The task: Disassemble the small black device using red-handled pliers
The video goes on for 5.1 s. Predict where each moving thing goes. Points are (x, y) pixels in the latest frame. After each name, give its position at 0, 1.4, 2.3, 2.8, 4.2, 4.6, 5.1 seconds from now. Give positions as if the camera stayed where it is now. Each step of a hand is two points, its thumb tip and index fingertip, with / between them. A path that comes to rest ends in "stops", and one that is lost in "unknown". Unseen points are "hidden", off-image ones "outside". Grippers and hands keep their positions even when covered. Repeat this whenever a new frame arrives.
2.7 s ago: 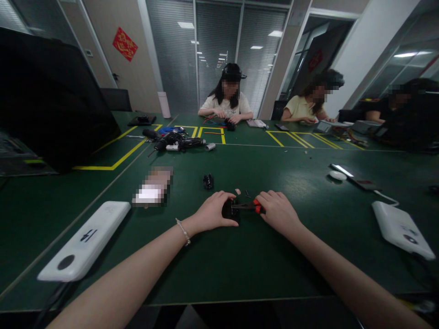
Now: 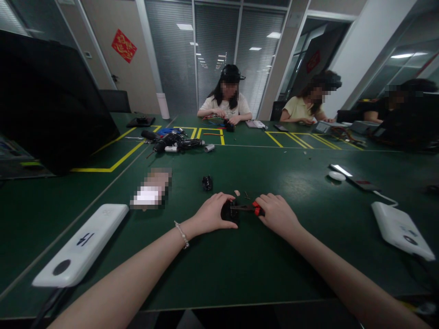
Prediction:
right hand: (261, 213)/(255, 204) (261, 213)/(256, 204) (260, 213)/(255, 204) (260, 213)/(253, 197) (261, 213)/(251, 194) stops

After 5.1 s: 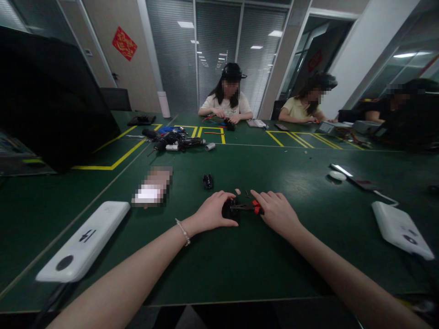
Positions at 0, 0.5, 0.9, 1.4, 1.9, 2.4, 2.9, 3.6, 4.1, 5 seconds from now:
right hand: (263, 210)/(252, 192) (263, 208)/(252, 192) (265, 207)/(253, 192) (267, 204)/(252, 190) (264, 210)/(253, 197) (264, 209)/(253, 197) (262, 211)/(255, 201) stops

